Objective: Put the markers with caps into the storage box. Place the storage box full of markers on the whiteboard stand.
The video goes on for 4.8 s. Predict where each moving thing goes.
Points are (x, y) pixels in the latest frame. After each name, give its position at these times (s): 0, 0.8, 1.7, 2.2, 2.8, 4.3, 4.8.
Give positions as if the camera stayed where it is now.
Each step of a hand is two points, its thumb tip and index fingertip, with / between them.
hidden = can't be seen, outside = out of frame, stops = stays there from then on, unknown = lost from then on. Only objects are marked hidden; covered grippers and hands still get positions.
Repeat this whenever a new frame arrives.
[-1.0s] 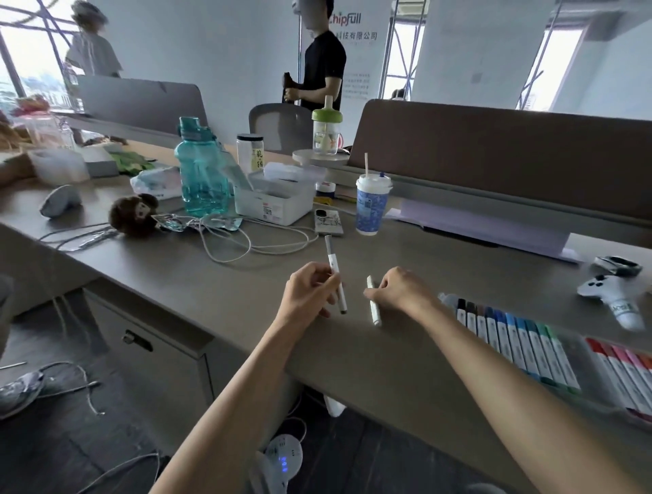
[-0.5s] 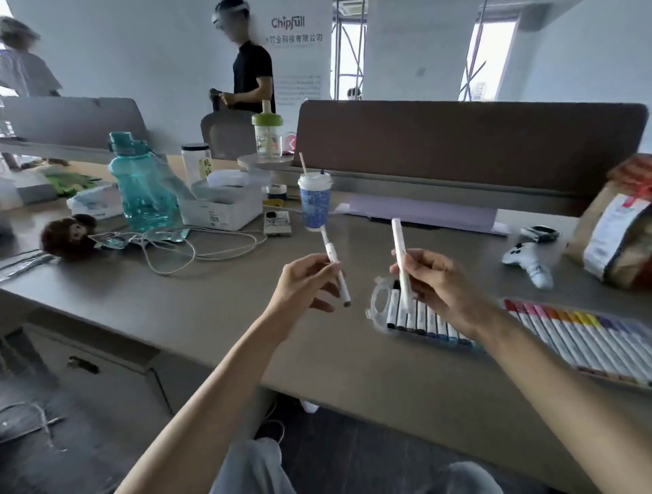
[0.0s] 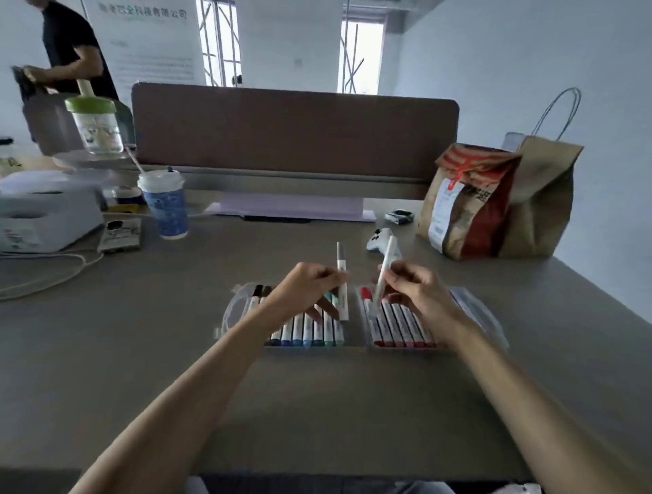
gray-capped marker: (342, 282) (348, 304) (347, 319) (347, 318) (347, 318) hidden hidden
white-capped marker: (383, 276) (386, 277) (378, 288) (360, 310) (358, 317) hidden hidden
clear plastic marker storage box: (359, 319) (359, 319) (359, 319) (359, 319) (359, 319) (355, 310) (348, 281)
left hand: (349, 275)/(351, 284) (358, 292)/(347, 299) (352, 314)/(352, 287) (331, 295)/(336, 282) (336, 314)/(334, 282) (235, 265)/(231, 256) (310, 219)/(322, 195)
right hand: (381, 273)/(376, 274) (388, 274)/(381, 273) (380, 281)/(374, 285) (354, 301)/(357, 285) (356, 312)/(355, 301) (456, 262)/(462, 248) (375, 243)/(372, 200)

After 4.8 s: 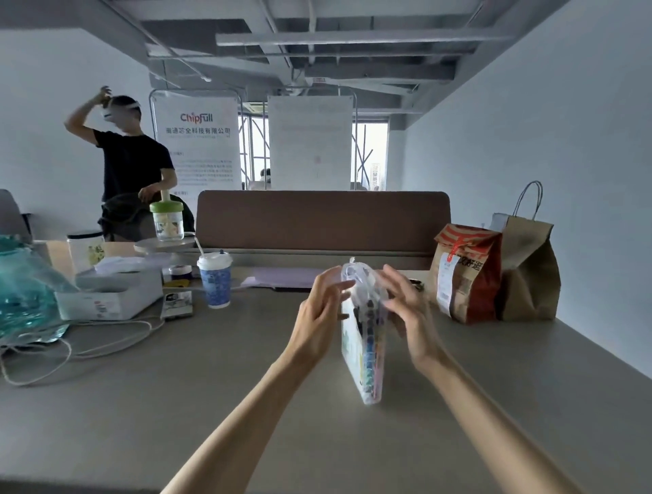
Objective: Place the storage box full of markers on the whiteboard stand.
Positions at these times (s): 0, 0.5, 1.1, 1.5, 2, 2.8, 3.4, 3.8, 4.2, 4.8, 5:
clear plastic marker storage box: (365, 334) (367, 330) (374, 323) (375, 324) (374, 324) (375, 326) (379, 328) (558, 341) outside hidden hidden
left hand: (335, 286)/(343, 270) (346, 279)/(341, 263) (355, 294)/(347, 283) (359, 301)/(351, 279) (346, 296)/(347, 266) (343, 299)/(348, 274) (356, 343)/(347, 324) (524, 352)/(504, 330) outside unknown
right hand: (382, 303)/(379, 272) (388, 311)/(384, 286) (396, 297)/(404, 268) (396, 300)/(416, 259) (399, 305)/(409, 270) (398, 303)/(404, 274) (399, 345)/(410, 312) (581, 366)/(597, 328) outside unknown

